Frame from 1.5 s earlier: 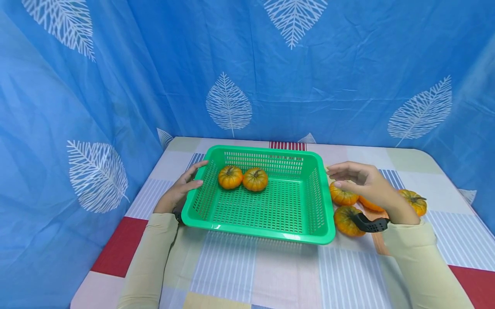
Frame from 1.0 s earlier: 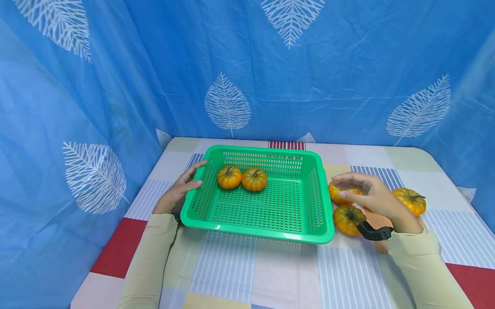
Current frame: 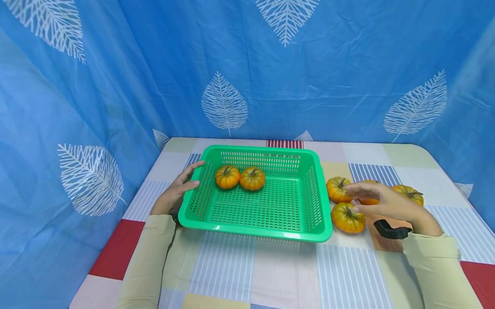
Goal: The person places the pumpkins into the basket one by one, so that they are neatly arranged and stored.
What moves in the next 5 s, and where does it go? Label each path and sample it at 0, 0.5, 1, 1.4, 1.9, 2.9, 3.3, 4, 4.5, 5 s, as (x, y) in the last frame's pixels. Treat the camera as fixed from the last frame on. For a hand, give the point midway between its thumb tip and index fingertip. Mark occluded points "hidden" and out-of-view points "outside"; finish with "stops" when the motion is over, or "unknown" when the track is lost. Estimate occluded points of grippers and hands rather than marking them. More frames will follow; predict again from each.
small orange pumpkin: (348, 218) (348, 218) (348, 217) (348, 217) (349, 210) (349, 192) (347, 190) (339, 188) (328, 184) (311, 178)
right hand: (353, 201) (355, 208) (352, 213) (351, 214) (354, 208) (355, 189) (353, 188) (346, 187) (334, 182) (315, 177)

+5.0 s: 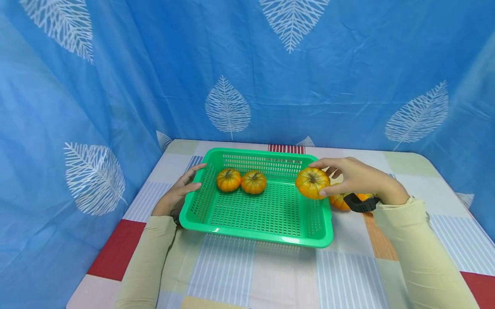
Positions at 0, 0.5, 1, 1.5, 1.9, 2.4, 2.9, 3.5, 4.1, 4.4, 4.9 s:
small orange pumpkin: (312, 183) (299, 179) (288, 178) (282, 181) (281, 184) stops
right hand: (316, 182) (301, 177) (290, 174) (283, 177) (282, 181) (281, 183) (281, 182) (285, 176) (292, 170) (298, 172) (312, 175)

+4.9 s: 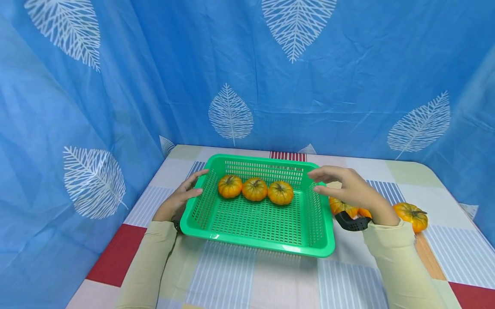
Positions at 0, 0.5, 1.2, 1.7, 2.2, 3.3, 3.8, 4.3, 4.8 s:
right hand: (314, 184) (332, 187) (359, 191) (385, 182) (408, 184) (421, 203) (423, 208) (418, 212) (418, 211)

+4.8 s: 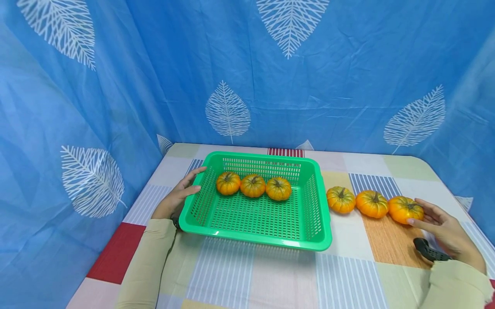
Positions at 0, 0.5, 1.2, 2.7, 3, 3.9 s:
small orange pumpkin: (406, 210) (410, 206) (411, 198) (382, 186) (373, 186) (350, 186)
right hand: (414, 204) (421, 201) (422, 194) (391, 184) (382, 184) (360, 185)

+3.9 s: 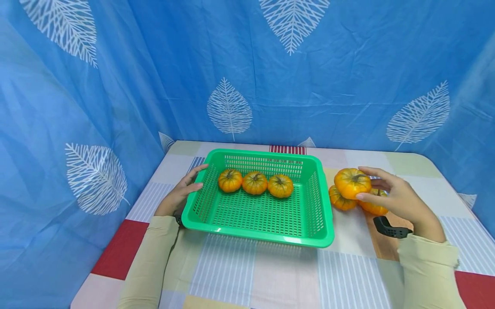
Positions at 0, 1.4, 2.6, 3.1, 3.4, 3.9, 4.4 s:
small orange pumpkin: (353, 184) (314, 188) (280, 189) (260, 188) (252, 187) (241, 189) (234, 193)
right hand: (362, 182) (321, 186) (284, 187) (264, 184) (255, 181) (244, 184) (236, 188)

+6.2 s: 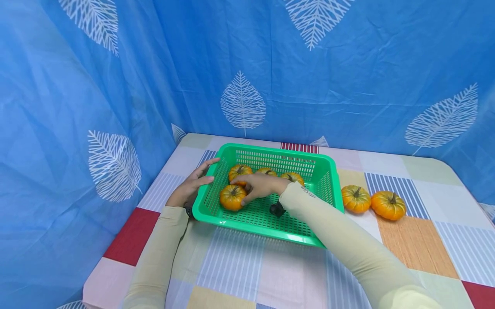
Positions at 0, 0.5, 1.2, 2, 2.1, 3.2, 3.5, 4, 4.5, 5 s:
right hand: (237, 195) (238, 191) (241, 180) (249, 164) (251, 164) (287, 167) (300, 171) (317, 183) (338, 183) (363, 178)

